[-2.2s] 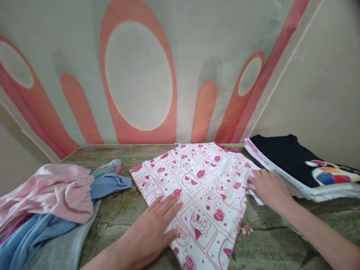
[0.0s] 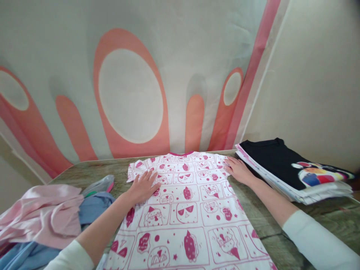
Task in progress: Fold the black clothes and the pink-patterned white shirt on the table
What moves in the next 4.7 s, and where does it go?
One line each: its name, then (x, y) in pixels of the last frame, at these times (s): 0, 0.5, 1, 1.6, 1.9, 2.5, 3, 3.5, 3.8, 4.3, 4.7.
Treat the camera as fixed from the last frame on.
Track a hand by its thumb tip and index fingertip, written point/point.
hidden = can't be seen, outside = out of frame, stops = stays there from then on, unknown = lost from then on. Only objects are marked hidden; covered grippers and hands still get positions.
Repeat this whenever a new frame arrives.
left hand: (161, 184)/(158, 173) (227, 191)/(222, 178) (237, 207)/(233, 187) (240, 211)/(235, 191) (218, 187)/(216, 183) (183, 173)/(179, 164) (156, 170)/(153, 162) (146, 167)/(147, 163) (129, 169)/(127, 163) (134, 174)/(128, 168) (132, 172)/(134, 165)
right hand: (226, 166)/(224, 160) (228, 159)/(227, 161) (223, 156)/(225, 158) (206, 166)/(205, 161) (207, 167)/(205, 160) (205, 167)/(205, 160) (205, 168)/(203, 159) (206, 170)/(203, 162) stops

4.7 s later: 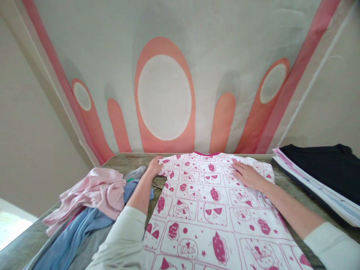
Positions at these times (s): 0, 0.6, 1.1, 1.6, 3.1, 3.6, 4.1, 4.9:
pink-patterned white T-shirt: (212, 205) (213, 204) (210, 202) (209, 200) (207, 199) (208, 198) (208, 199) (211, 198)
left hand: (161, 165)/(163, 158) (161, 162)/(161, 157) (185, 171)/(182, 161) (184, 169)/(180, 161) (264, 177)/(258, 173) (261, 173)/(258, 173) (264, 178)/(267, 179) (214, 160)/(211, 157)
right hand: (233, 172)/(231, 165) (233, 171)/(230, 165) (248, 164)/(247, 160) (250, 165)/(246, 161) (261, 164)/(268, 162) (263, 160)/(264, 155) (266, 159)/(263, 155) (252, 160)/(250, 157)

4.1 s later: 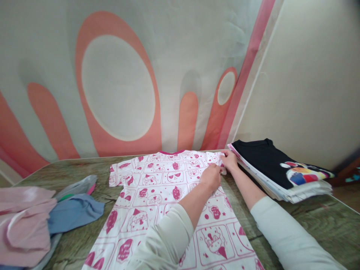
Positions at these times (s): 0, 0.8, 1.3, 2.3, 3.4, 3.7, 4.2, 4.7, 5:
pink-patterned white T-shirt: (174, 202) (176, 200) (178, 201) (177, 202) (175, 210) (174, 213) (180, 200) (179, 201) (177, 203)
left hand: (220, 173)/(222, 173) (179, 161)/(177, 158) (177, 162)/(171, 155) (164, 175)/(161, 166) (159, 179)/(159, 169) (167, 198)/(169, 183) (173, 185)/(173, 173) (150, 196)/(146, 182) (158, 215)/(153, 194)
right hand: (223, 156)/(221, 152) (212, 157)/(211, 154) (196, 159)/(196, 154) (184, 175)/(184, 165) (223, 199)/(219, 182) (207, 199)/(205, 182) (208, 182)/(208, 169) (209, 184)/(209, 170) (183, 227)/(183, 199)

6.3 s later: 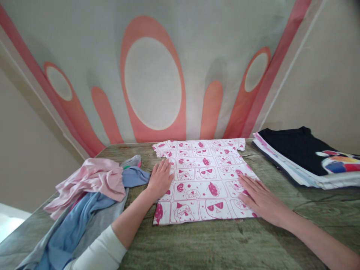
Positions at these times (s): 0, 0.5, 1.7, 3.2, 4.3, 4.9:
left hand: (174, 174)/(172, 164) (174, 175)/(169, 164) (161, 162)/(164, 160) (163, 158)/(167, 156) (161, 162)/(162, 163) (164, 164)/(163, 166)

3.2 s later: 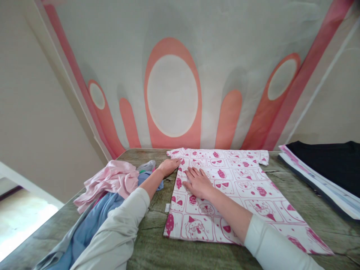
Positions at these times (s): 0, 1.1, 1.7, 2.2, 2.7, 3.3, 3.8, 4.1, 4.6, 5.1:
left hand: (177, 165)/(181, 163) (175, 169)/(176, 170) (177, 171)/(176, 173) (177, 170)/(176, 172) (178, 175)/(174, 179) (177, 174)/(181, 169) (179, 175)/(183, 168) (178, 176)/(183, 168) (178, 176)/(182, 168) (175, 176)/(178, 168)
right hand: (184, 182)/(186, 171) (184, 174)/(180, 174) (185, 169)/(179, 166) (183, 170)/(179, 167) (181, 171)/(179, 166) (183, 169)/(180, 165) (186, 168)/(182, 166) (179, 185)/(176, 183) (178, 217)/(173, 202) (178, 216)/(174, 209)

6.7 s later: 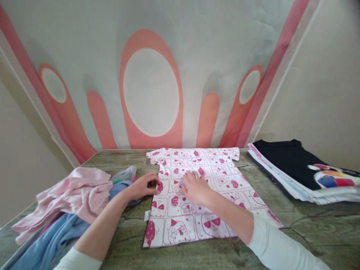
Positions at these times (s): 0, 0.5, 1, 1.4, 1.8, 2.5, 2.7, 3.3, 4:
pink-patterned white T-shirt: (200, 189) (200, 189) (201, 187) (201, 187) (200, 187) (201, 187) (201, 189) (207, 205) (204, 202)
left hand: (160, 192)/(160, 185) (158, 192)/(163, 178) (160, 191)/(163, 183) (160, 194)/(165, 182) (189, 207)/(189, 187) (186, 201)/(183, 183) (186, 205)/(183, 185) (183, 227)/(182, 200) (191, 219)/(188, 196)
right hand: (178, 190)/(181, 178) (208, 184)/(210, 172) (218, 185)/(220, 173) (218, 186)/(219, 174) (208, 201)/(206, 183) (240, 191)/(241, 178) (241, 196)/(243, 182) (240, 199)/(247, 203) (203, 162)/(204, 155)

